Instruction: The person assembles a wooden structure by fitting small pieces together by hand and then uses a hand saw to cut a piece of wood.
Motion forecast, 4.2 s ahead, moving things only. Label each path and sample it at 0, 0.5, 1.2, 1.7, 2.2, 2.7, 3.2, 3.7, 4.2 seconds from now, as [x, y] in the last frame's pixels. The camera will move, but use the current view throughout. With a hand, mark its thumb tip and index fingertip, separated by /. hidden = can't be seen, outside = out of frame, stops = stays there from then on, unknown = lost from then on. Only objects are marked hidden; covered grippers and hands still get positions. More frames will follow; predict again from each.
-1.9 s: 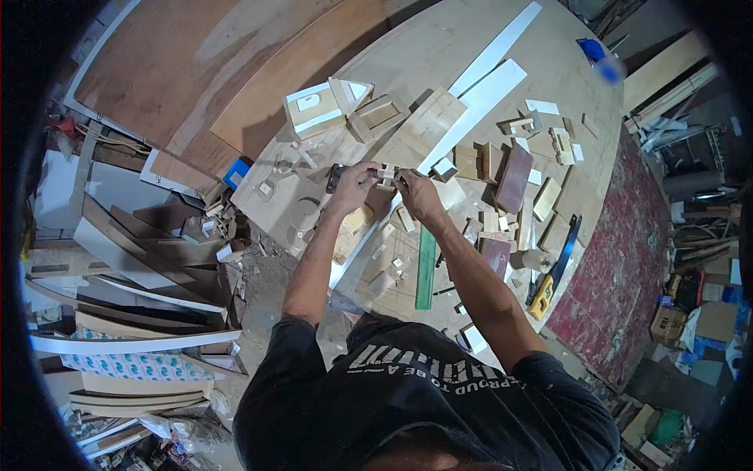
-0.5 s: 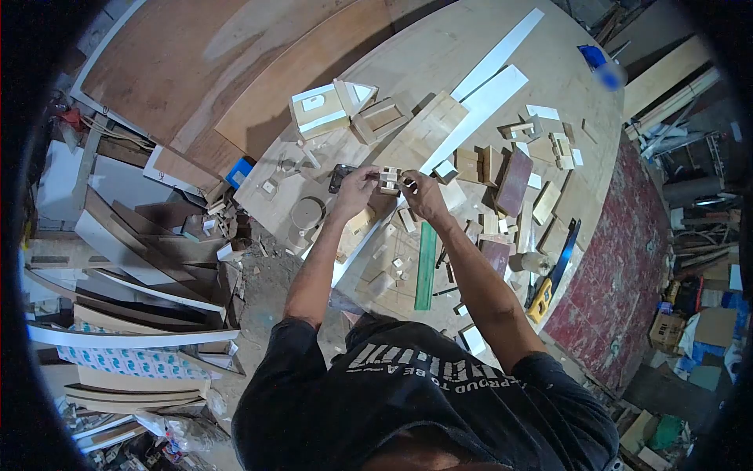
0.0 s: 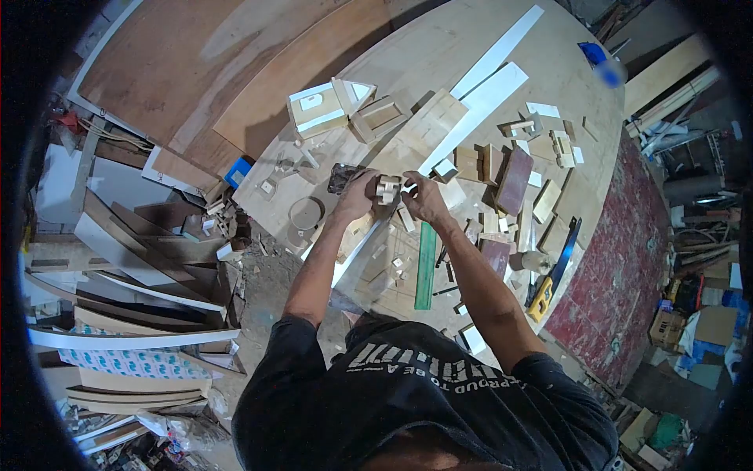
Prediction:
small wooden model assembly: [387, 188] [387, 194] [426, 232] [427, 291] [460, 333] [464, 338] [447, 337] [435, 331] [459, 325]
thin T-shaped wooden piece: hidden hidden [393, 227] [400, 278] [452, 314] hidden hidden hidden hidden
left hand: [370, 195]/[377, 171] [368, 197]/[382, 173] [410, 235]/[401, 210] [411, 285]/[401, 261] [456, 325]/[443, 296] [432, 328]/[438, 314] [419, 333]/[436, 317] [411, 331]/[419, 316] [440, 329]/[438, 311]
right hand: [404, 193]/[405, 175] [402, 185]/[403, 177] [444, 221]/[420, 205] [448, 287]/[426, 263] [479, 336]/[463, 301] [498, 353]/[480, 321] [469, 357]/[480, 326] [456, 351]/[463, 327] [478, 333]/[484, 308]

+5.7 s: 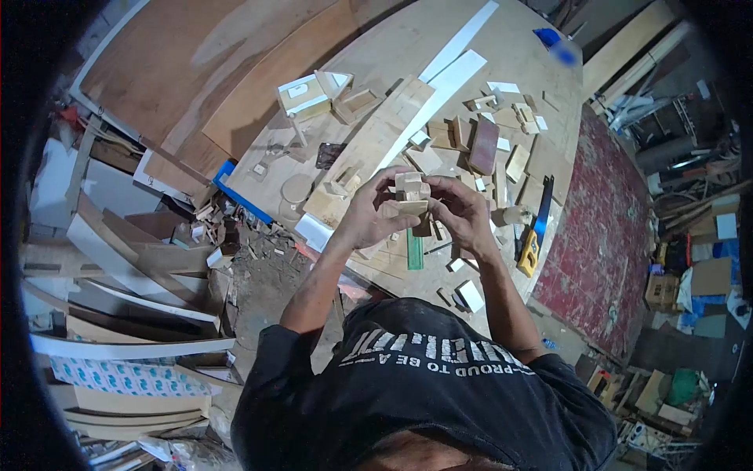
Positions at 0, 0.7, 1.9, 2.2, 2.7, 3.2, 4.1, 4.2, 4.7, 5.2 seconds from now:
small wooden model assembly: [409, 195] [437, 214] [457, 215] [470, 231] [463, 231] [468, 232] [464, 252] [468, 245] [461, 226] [453, 228]
left hand: [416, 219]/[406, 168] [445, 240]/[437, 192] [465, 228]/[453, 195] [467, 241]/[461, 204] [465, 258]/[467, 199] [465, 257]/[463, 203] [462, 269]/[461, 219] [467, 262]/[465, 210] [471, 235]/[455, 198] [451, 238]/[452, 209]
right hand: [428, 203]/[425, 182] [455, 227]/[456, 205] [482, 224]/[486, 214] [497, 223]/[499, 215] [474, 235]/[476, 233] [483, 231]/[483, 232] [478, 240]/[477, 226] [487, 231]/[487, 214] [470, 233]/[487, 205] [474, 227]/[473, 199]

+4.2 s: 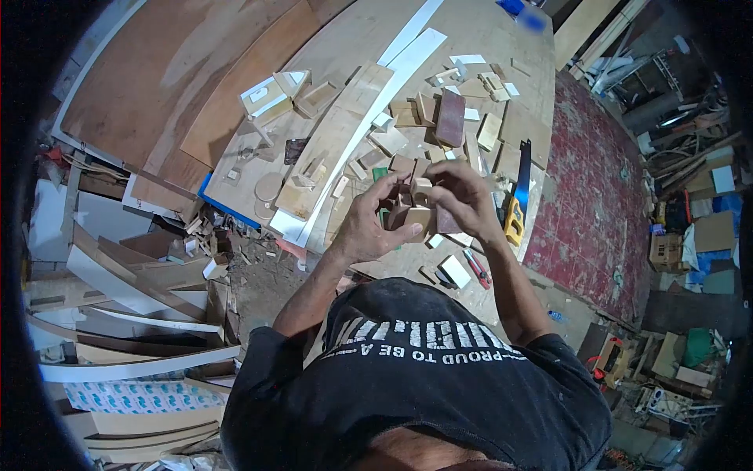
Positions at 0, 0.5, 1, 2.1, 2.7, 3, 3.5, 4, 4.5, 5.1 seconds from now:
small wooden model assembly: [415, 210] [406, 191] [396, 195] [383, 195] [392, 203] [392, 205] [391, 207] [385, 207] stops
left hand: [418, 228]/[409, 175] [420, 200]/[395, 164] [392, 204]/[393, 175] [388, 193]/[383, 175] [398, 198]/[390, 182] [401, 201]/[392, 188] [399, 204]/[388, 192] [393, 201]/[384, 189] [405, 205]/[391, 181] [398, 199]/[384, 176]
right hand: [433, 192]/[430, 175] [416, 197]/[431, 166] [417, 190]/[414, 162] [402, 196]/[411, 183] [412, 202]/[418, 196] [413, 207]/[421, 204] [410, 209]/[416, 206] [412, 207]/[417, 199] [418, 201]/[415, 206] [411, 199]/[410, 203]

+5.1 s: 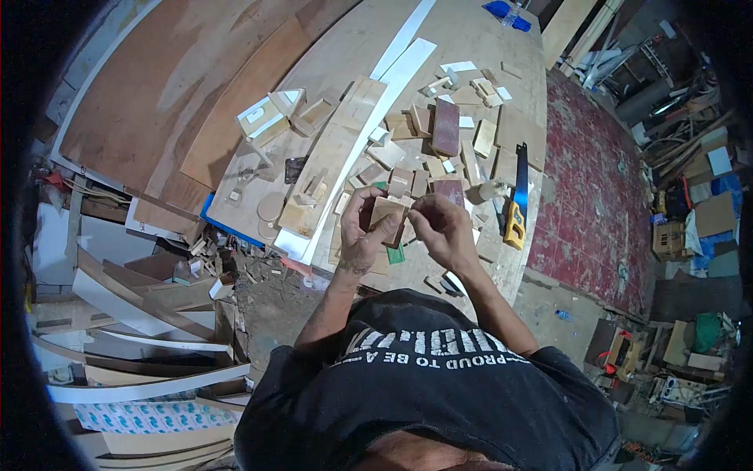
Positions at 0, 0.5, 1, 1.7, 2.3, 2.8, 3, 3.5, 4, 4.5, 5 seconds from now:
small wooden model assembly: [387, 218] [375, 219] [353, 211] [351, 202] [341, 202] [342, 206] [352, 212] [350, 229] [344, 229] [303, 229] [238, 244]
thin T-shaped wooden piece: [404, 227] [392, 227] [372, 213] [369, 205] [362, 200] [362, 207] [371, 214] [366, 229] [368, 227] [363, 195] [331, 151]
left hand: [399, 215]/[384, 193] [386, 219]/[371, 196] [364, 209]/[347, 186] [363, 198]/[339, 177] [347, 202]/[332, 175] [353, 204]/[332, 175] [360, 212]/[347, 193] [350, 221]/[354, 211] [348, 223]/[347, 212] [295, 228]/[294, 219] [244, 257]/[222, 228]
right hand: [411, 213]/[411, 217] [402, 215]/[404, 211] [381, 206]/[382, 206] [375, 189]/[377, 191] [372, 199]/[376, 196] [374, 189]/[376, 196] [377, 205]/[379, 204] [376, 216]/[372, 208] [375, 226]/[371, 211] [364, 193]/[365, 185] [327, 147]/[330, 138]

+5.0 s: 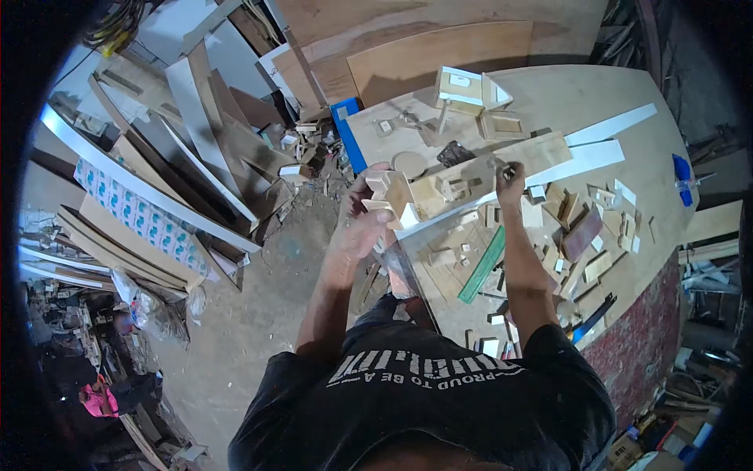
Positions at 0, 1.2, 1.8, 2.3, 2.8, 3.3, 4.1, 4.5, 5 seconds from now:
small wooden model assembly: [389, 197] [562, 300] [580, 318] [578, 314] [572, 303] [553, 291] [560, 289] [557, 298] [555, 301]
left hand: [389, 217]/[384, 166] [551, 302]/[553, 259] [548, 327]/[572, 263] [541, 325]/[565, 278] [544, 307]/[560, 265] [528, 286]/[539, 272] [532, 296]/[544, 272] [540, 308]/[546, 257] [530, 300]/[543, 259]
right hand: [498, 167]/[506, 163] [545, 303]/[568, 269] [581, 320]/[568, 286] [572, 319]/[558, 295] [548, 304]/[559, 296] [536, 300]/[551, 293] [543, 298]/[543, 295] [539, 302]/[538, 302] [545, 311]/[535, 310]

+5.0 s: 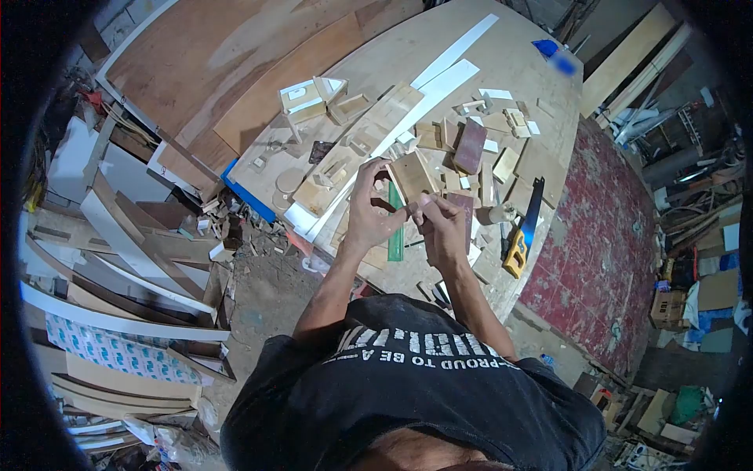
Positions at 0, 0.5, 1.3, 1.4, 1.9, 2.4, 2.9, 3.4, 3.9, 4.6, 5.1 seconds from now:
small wooden model assembly: [411, 179] [416, 178] [426, 206] [426, 203] [388, 207] [375, 193] [375, 117] [371, 122] stops
thin T-shaped wooden piece: [356, 146] [356, 146] [356, 146] [356, 146] [356, 146] [356, 146] [356, 146] [361, 147] [367, 148] [444, 227] [479, 245]
left hand: [409, 202]/[389, 162] [410, 203]/[392, 160] [409, 237]/[410, 177] [411, 239]/[410, 180] [393, 227]/[387, 196] [375, 215]/[369, 173] [302, 278]/[278, 259] [298, 287]/[282, 277] [328, 205]/[323, 197] [374, 223]/[369, 230] [484, 255]/[481, 237]
right hand: [422, 198]/[415, 205] [421, 200]/[414, 205] [432, 241]/[448, 172] [429, 239]/[452, 175] [400, 226]/[428, 170] [376, 208]/[382, 170] [365, 124]/[377, 108] [365, 149]/[373, 134] [365, 158]/[365, 158] [441, 236]/[440, 232] [466, 266]/[481, 260]

